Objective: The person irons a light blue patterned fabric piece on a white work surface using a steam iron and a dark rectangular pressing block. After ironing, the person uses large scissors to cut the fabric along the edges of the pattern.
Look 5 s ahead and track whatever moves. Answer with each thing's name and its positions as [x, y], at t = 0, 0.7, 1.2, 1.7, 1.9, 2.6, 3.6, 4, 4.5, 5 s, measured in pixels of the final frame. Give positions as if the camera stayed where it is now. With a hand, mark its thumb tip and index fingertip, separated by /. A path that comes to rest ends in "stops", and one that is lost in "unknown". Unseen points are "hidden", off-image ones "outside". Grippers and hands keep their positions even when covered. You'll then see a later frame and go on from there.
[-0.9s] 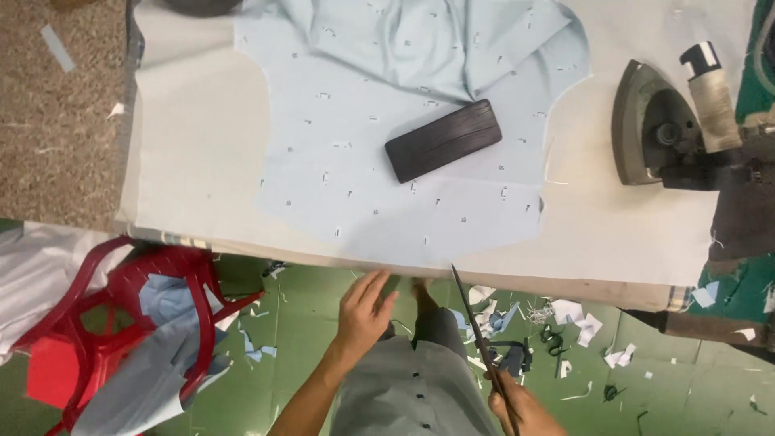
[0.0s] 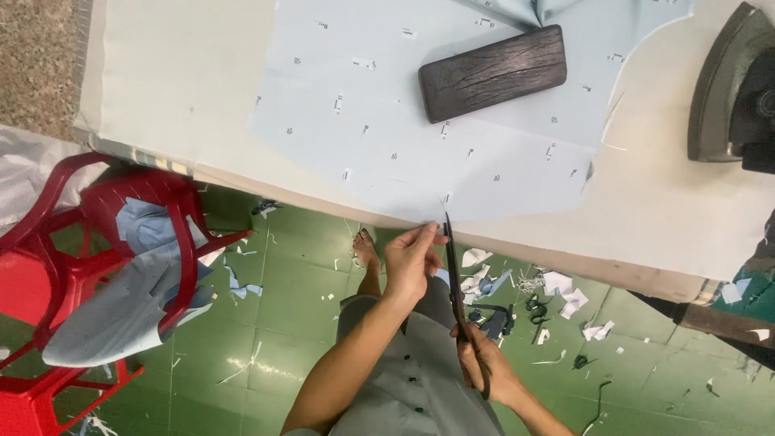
large dark tailor scissors: [460, 310] [470, 288] [471, 282] [483, 280] [486, 276] [501, 274] [521, 234] [525, 222] [515, 214] [557, 269]
left hand: [433, 227]/[438, 226] [433, 225]/[440, 224] [432, 222]/[438, 224] [431, 222]/[437, 223] [429, 223]/[436, 224] [457, 237]/[431, 208] [460, 241]/[434, 213] [459, 241]/[435, 212] [457, 239]/[433, 211] [408, 186]/[410, 172]
right hand: [462, 342]/[446, 337] [483, 320]/[459, 318] [484, 315]/[462, 316] [499, 310]/[481, 315] [506, 309]/[488, 314] [517, 298]/[506, 309] [542, 255]/[543, 267] [548, 243]/[553, 251] [538, 239]/[546, 246] [570, 309]/[553, 289]

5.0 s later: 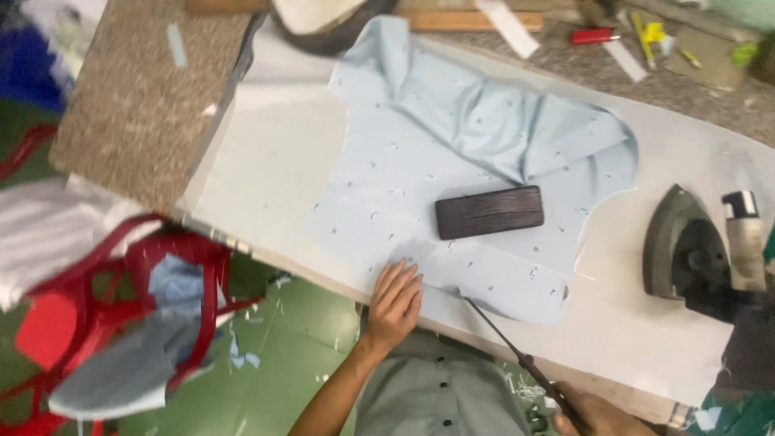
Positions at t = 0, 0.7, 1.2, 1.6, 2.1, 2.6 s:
large dark tailor scissors: [536, 373] [511, 362] [541, 301] [542, 288] [531, 208] [486, 130]
dark rectangular pressing block: [489, 212] [432, 212] [272, 157] stops
left hand: [421, 288]/[423, 277] [408, 239]/[422, 213] [391, 287]/[390, 267] [437, 325]/[428, 303] [424, 291]/[409, 265] [433, 286]/[411, 277]
right hand: [544, 409]/[535, 391] [500, 390]/[474, 373] [540, 327]/[512, 316] [549, 317]/[516, 305] [500, 253]/[525, 237] [498, 161]/[513, 138]

